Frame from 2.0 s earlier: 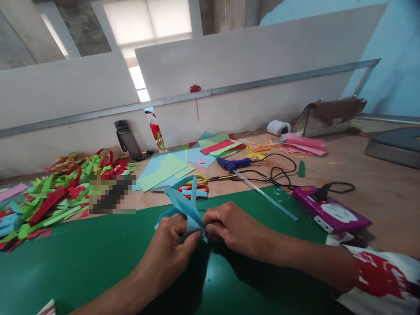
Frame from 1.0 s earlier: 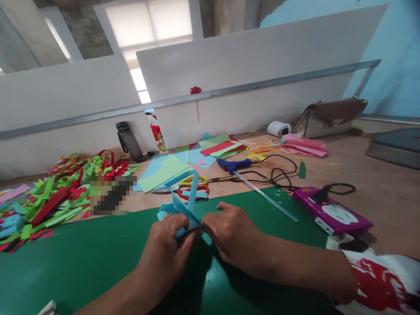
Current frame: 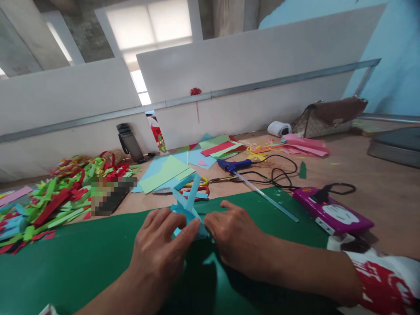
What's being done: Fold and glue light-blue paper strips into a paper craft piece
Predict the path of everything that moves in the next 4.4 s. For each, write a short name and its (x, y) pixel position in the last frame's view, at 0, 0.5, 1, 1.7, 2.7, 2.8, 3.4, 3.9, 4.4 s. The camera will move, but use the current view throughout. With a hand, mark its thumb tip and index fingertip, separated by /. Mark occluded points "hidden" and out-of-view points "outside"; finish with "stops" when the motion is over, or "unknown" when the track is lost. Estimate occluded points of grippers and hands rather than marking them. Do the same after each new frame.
left hand: (189, 229)/(199, 223) (185, 224)/(201, 223) (199, 220)/(201, 230) (198, 221)/(201, 234) (183, 214)/(184, 218) (189, 215)/(189, 225) (196, 215)/(195, 232) (195, 229)/(199, 219) (192, 222)/(190, 214)
right hand: (218, 237)/(209, 235) (218, 240)/(206, 233) (211, 228)/(210, 235) (215, 226)/(209, 233) (213, 212)/(214, 220) (213, 212)/(213, 219) (206, 217)/(203, 219) (212, 214)/(210, 219) (211, 212)/(202, 220)

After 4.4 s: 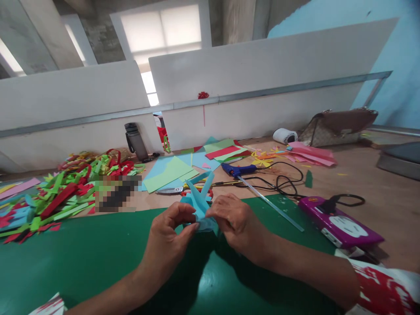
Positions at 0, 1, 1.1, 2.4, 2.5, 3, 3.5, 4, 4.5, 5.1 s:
light-blue folded paper craft piece: (199, 210) (192, 212) (192, 212) (195, 212) (195, 212) (193, 214) (192, 214) (190, 214) (189, 212) (192, 207)
left hand: (196, 224)/(195, 216) (194, 225)/(196, 221) (195, 226)/(198, 221) (194, 220)/(195, 229) (193, 221)/(195, 230) (192, 221)/(194, 231) (190, 220)/(196, 229) (193, 221)/(197, 230) (193, 225)/(201, 233) (188, 210)/(194, 217)
right hand: (215, 215)/(206, 223) (205, 223)/(206, 228) (205, 222)/(206, 229) (205, 220)/(204, 220) (206, 219)/(202, 221) (211, 220)/(208, 229) (212, 224)/(207, 232) (202, 224)/(202, 228) (202, 223)/(203, 229) (204, 222)/(202, 217)

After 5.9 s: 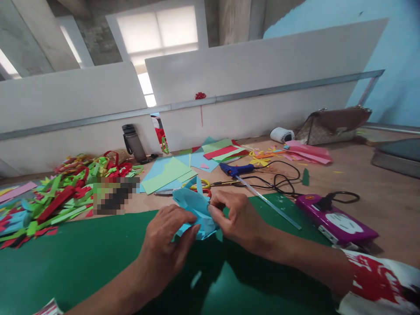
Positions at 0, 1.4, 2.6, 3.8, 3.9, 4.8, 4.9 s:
left hand: (196, 226)/(198, 224) (192, 222)/(201, 227) (191, 219)/(198, 223) (184, 215)/(191, 219) (183, 216)/(191, 219) (185, 221)/(197, 228) (186, 222)/(198, 230)
right hand: (214, 206)/(219, 215) (218, 222)/(209, 228) (208, 220)/(207, 224) (211, 207)/(210, 218) (209, 213)/(208, 221) (209, 227)/(211, 232) (210, 229)/(213, 234)

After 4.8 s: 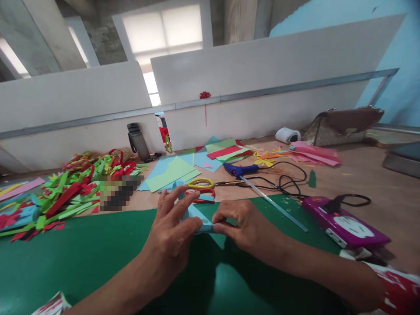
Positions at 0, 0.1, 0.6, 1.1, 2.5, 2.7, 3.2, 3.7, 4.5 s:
light-blue folded paper craft piece: (197, 218) (197, 218) (195, 218) (199, 219) (200, 216) (198, 208) (196, 203) (190, 206) (200, 209)
left hand: (190, 220)/(202, 228) (191, 221)/(203, 229) (199, 222)/(207, 232) (203, 224)/(209, 232) (193, 221)/(198, 231) (187, 218)/(191, 207) (204, 221)/(205, 227) (200, 225)/(202, 239) unknown
right hand: (213, 227)/(216, 232) (214, 228)/(218, 234) (217, 225)/(217, 236) (219, 226)/(216, 234) (226, 221)/(221, 230) (223, 212)/(220, 221) (216, 199)/(216, 215) (215, 209)/(210, 213) (215, 215)/(221, 223)

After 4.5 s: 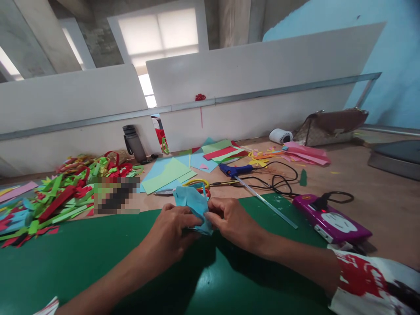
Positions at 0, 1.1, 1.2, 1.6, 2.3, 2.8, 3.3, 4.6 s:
light-blue folded paper craft piece: (194, 209) (198, 201) (200, 205) (198, 205) (198, 207) (199, 207) (201, 207) (193, 200)
right hand: (209, 214)/(215, 222) (211, 194)/(209, 193) (215, 186)/(213, 185) (211, 203)/(209, 196) (210, 204)/(208, 204) (210, 205)/(209, 205) (212, 202)/(211, 202) (224, 204)/(219, 209)

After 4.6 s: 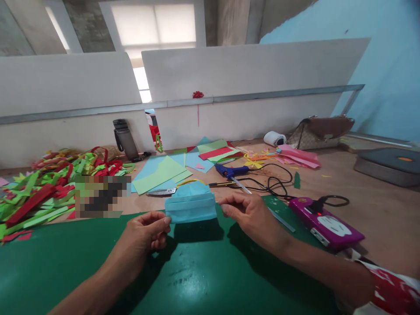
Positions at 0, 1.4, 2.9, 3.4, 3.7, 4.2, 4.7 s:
light-blue folded paper craft piece: (191, 203) (195, 211) (191, 225) (193, 220) (193, 217) (191, 219) (188, 222)
left hand: (175, 218)/(167, 222) (179, 226)/(173, 232) (173, 259)/(183, 235) (172, 256)/(187, 236) (159, 247)/(180, 244) (162, 239)/(176, 245) (168, 228)/(178, 223)
right hand: (224, 208)/(219, 213) (220, 223)/(225, 226) (210, 248)/(205, 255) (193, 265)/(187, 267) (198, 264)/(192, 265) (191, 254)/(186, 255) (194, 252)/(201, 263)

